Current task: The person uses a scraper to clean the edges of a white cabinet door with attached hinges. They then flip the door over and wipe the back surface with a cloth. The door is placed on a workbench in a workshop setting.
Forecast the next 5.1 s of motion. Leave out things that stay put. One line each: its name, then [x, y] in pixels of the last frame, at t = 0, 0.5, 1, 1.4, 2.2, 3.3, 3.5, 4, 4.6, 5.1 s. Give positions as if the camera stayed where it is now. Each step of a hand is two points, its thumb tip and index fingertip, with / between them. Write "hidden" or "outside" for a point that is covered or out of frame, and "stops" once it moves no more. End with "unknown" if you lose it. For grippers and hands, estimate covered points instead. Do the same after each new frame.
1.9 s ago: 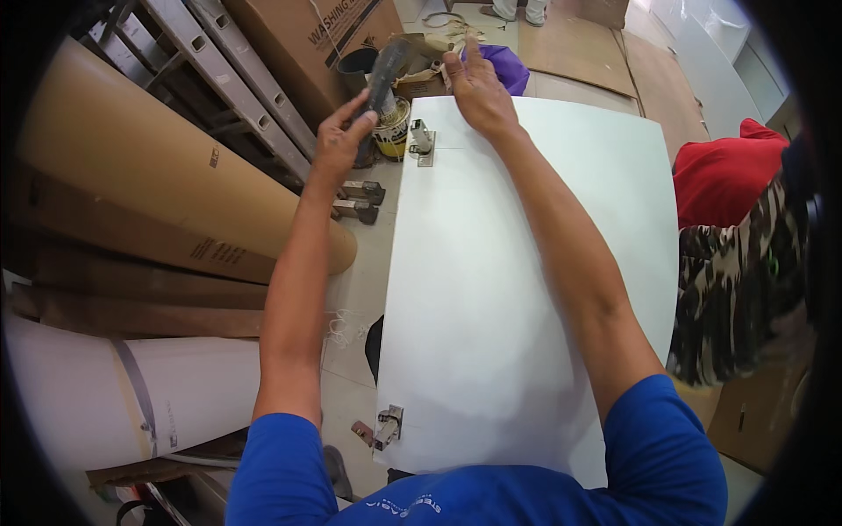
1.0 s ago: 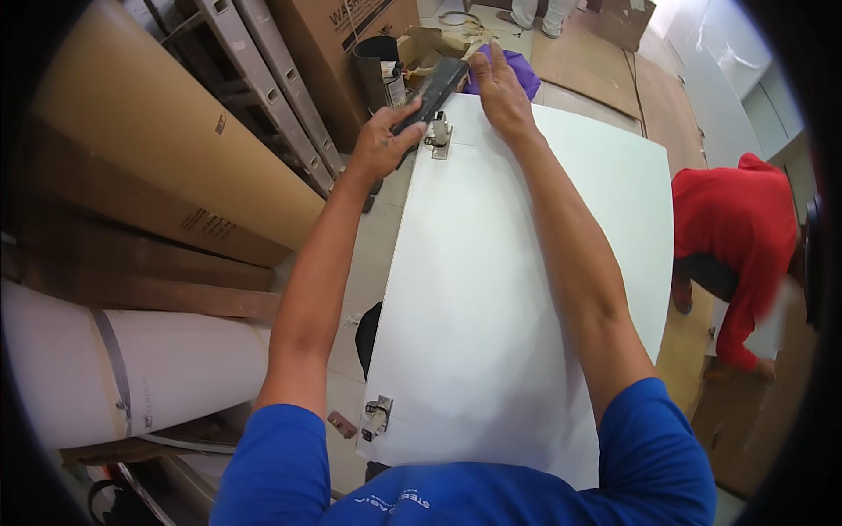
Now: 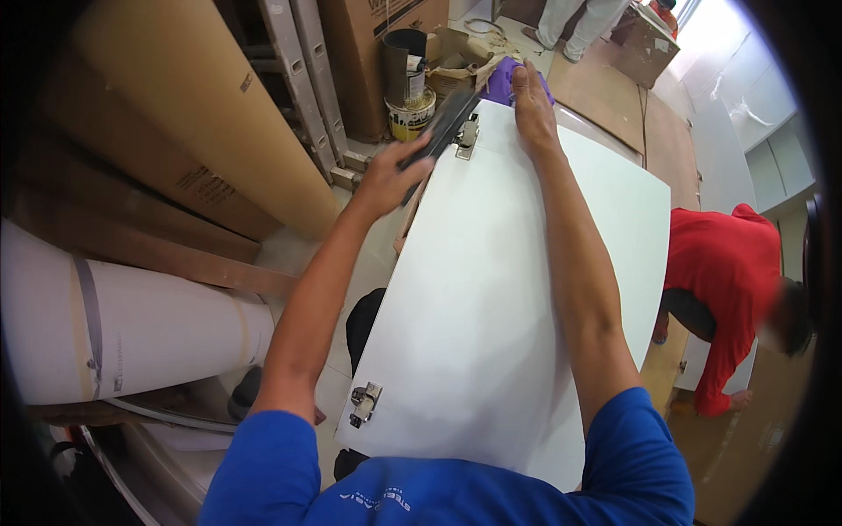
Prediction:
dark rectangular sanding block: [441, 134] [428, 146] [418, 119] [436, 73] [453, 82] [360, 130] [369, 142] [416, 88] [446, 110] [452, 93]
left hand: [430, 164]/[426, 136] [425, 172]/[419, 143] [410, 143]/[405, 121] [433, 96]/[425, 76] [445, 99]/[446, 81] [346, 151]/[345, 131] [358, 165]/[356, 144] [415, 112]/[406, 94] [436, 140]/[435, 109] [432, 127]/[436, 99]
right hand: [519, 66]/[530, 60] [512, 66]/[525, 62] [512, 65]/[521, 61] [509, 63]/[523, 58] [508, 65]/[523, 57] [454, 105]/[473, 97] [450, 81]/[471, 90] [473, 109]/[465, 93] [510, 96]/[519, 117] [502, 90]/[507, 104]

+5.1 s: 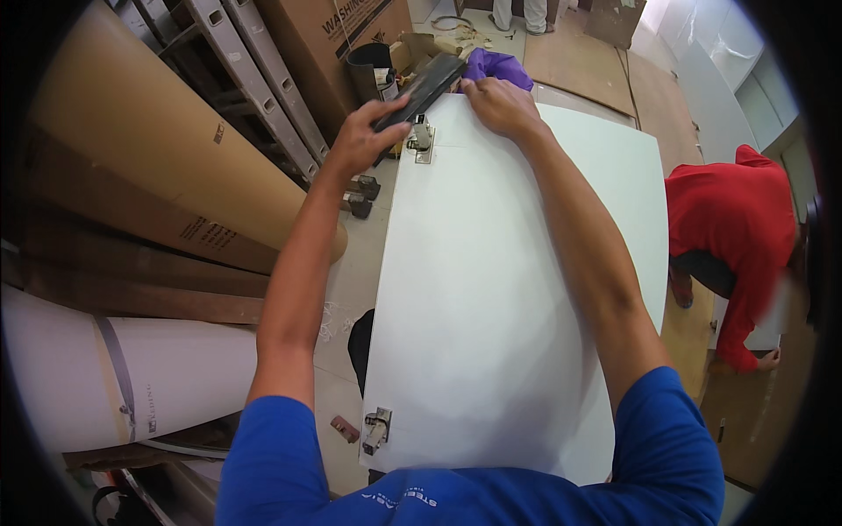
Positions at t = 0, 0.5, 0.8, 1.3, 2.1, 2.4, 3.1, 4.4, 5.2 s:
dark rectangular sanding block: [417, 99] [427, 98] [409, 108] [414, 99] [327, 170] [365, 188] [427, 98] [367, 150] [415, 80]
left hand: [405, 137]/[404, 107] [403, 129]/[409, 98] [393, 141]/[395, 114] [405, 127]/[405, 98] [323, 210]/[318, 180] [362, 222]/[355, 192] [426, 137]/[417, 104] [367, 175]/[361, 152] [415, 100]/[411, 81]
right hand: [466, 83]/[477, 96] [462, 60]/[502, 51] [465, 61]/[501, 50] [479, 58]/[503, 49] [459, 93]/[454, 69] [447, 108]/[437, 94] [463, 65]/[484, 50] [440, 116]/[424, 101] [486, 57]/[486, 73]

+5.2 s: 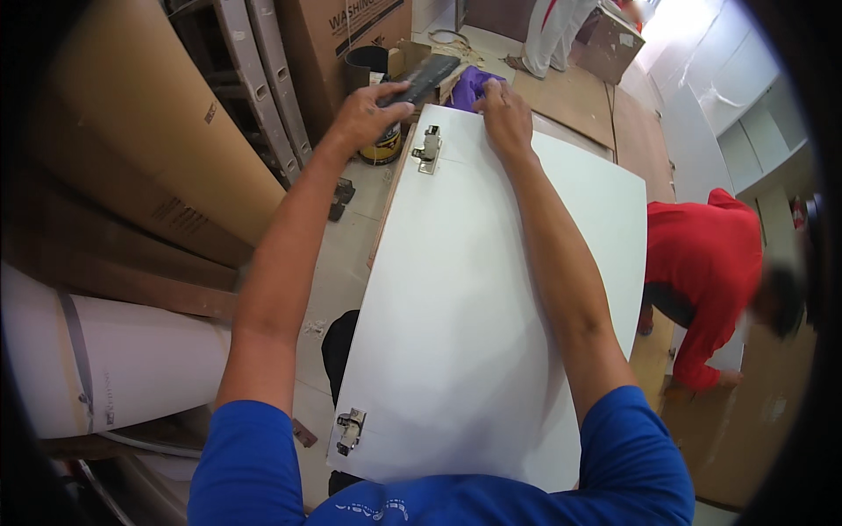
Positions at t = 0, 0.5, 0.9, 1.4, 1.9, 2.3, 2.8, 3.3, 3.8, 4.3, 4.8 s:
dark rectangular sanding block: [414, 89] [377, 112] [360, 126] [395, 159] [382, 193] [372, 231] [381, 238] [363, 316] [354, 323] [340, 330] [342, 321]
white cabinet door with hinges: [496, 284] [493, 286] [493, 288] [494, 283] [489, 283] [492, 283] [489, 285] [497, 281] [484, 283] stops
left hand: [412, 109]/[410, 90] [374, 135]/[370, 109] [357, 152]/[349, 123] [392, 189]/[381, 163] [385, 231]/[372, 197] [373, 272]/[361, 235] [365, 296]/[361, 257] [352, 370]/[349, 325] [337, 375]/[336, 336] [329, 382]/[323, 344] [326, 369]/[321, 328]
right hand: [488, 79]/[483, 94] [499, 77]/[494, 82] [494, 81]/[491, 82] [457, 113]/[453, 106] [453, 111]/[449, 105] [458, 112]/[454, 105] [455, 110]/[454, 98] [508, 124]/[525, 107] [488, 126]/[501, 120] [468, 126]/[482, 111] [466, 124]/[482, 108]

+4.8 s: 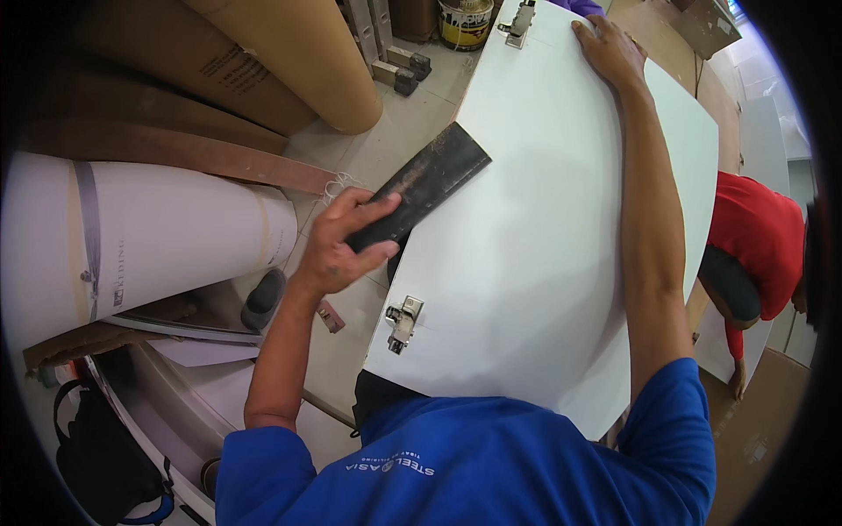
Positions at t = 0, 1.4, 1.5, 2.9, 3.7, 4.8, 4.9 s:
dark rectangular sanding block: [418, 187] [451, 122] [458, 104] [449, 96] [466, 41] [471, 34] [471, 63]
left hand: [386, 242]/[391, 191] [426, 187]/[427, 136] [436, 159]/[434, 113] [453, 136]/[440, 92] [480, 63]/[453, 37] [491, 56]/[456, 31] [484, 95]/[453, 62]

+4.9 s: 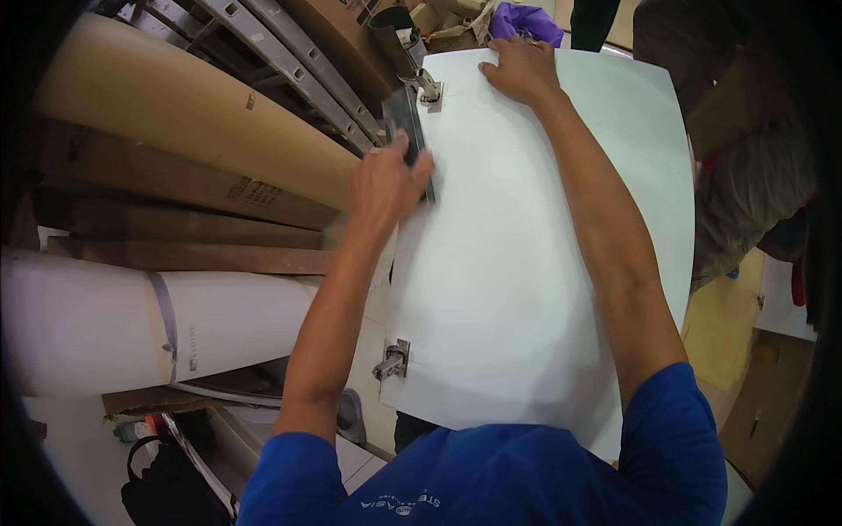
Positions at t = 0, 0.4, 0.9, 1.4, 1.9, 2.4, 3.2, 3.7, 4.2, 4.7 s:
dark rectangular sanding block: [408, 139] [360, 185] [404, 155] [376, 183] [407, 152] [404, 167] [398, 175] [350, 222] [352, 263] [359, 298]
white cabinet door with hinges: [545, 218] [542, 218] [545, 215] [555, 214] [557, 224] [555, 225] [534, 297] [542, 240] [554, 214] [566, 220]
left hand: [424, 162]/[398, 143] [361, 211]/[352, 185] [404, 198]/[390, 164] [379, 213]/[375, 179] [404, 192]/[400, 160] [398, 204]/[398, 172] [408, 225]/[390, 190] [358, 252]/[345, 218] [360, 294]/[345, 264] [372, 330]/[352, 300]
right hand: [484, 64]/[493, 47] [489, 61]/[498, 41] [497, 63]/[506, 40] [505, 53]/[519, 35] [493, 59]/[513, 47] [519, 71]/[532, 49] [575, 360]/[588, 301] [660, 239]/[681, 208] [643, 144]/[653, 144] [634, 134]/[647, 146]

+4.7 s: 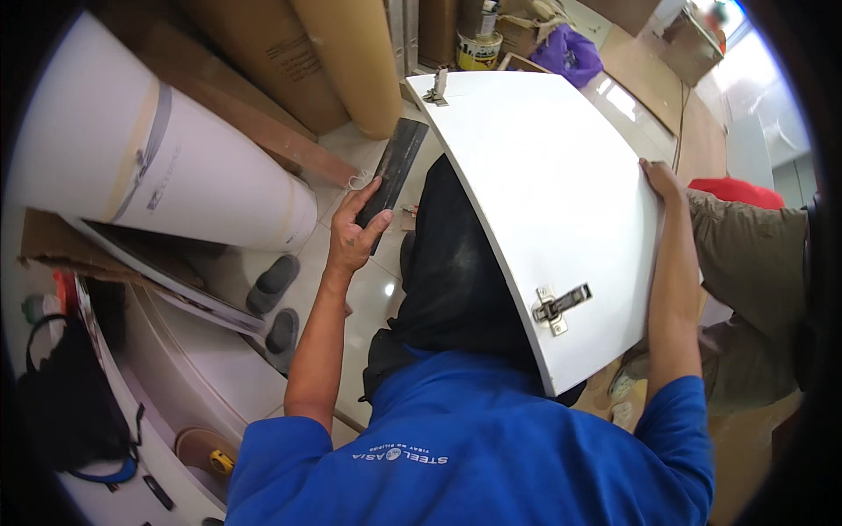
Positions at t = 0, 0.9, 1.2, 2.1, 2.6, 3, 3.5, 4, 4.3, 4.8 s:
dark rectangular sanding block: [389, 178] [415, 157] [384, 154] [414, 140] [394, 132] [367, 104] [375, 105] [364, 100] [394, 122] [350, 123]
white cabinet door with hinges: [559, 200] [550, 200] [551, 199] [547, 197] [543, 200] [541, 199] [540, 200] [540, 201] [542, 199] [561, 197]
left hand: [391, 213]/[378, 179] [406, 195]/[400, 159] [389, 190]/[378, 154] [436, 147]/[404, 143] [403, 131]/[383, 132] [386, 105]/[369, 115] [389, 107]/[371, 115] [387, 98]/[369, 108] [409, 124]/[382, 125] [362, 121]/[343, 122]
right hand: [640, 154]/[644, 169] [644, 140]/[646, 158] [644, 140]/[647, 157] [648, 136]/[648, 152] [645, 134]/[644, 149] [641, 133]/[642, 148] [641, 133]/[641, 146] [641, 132]/[641, 145] [643, 133]/[643, 147] [645, 137]/[650, 128]

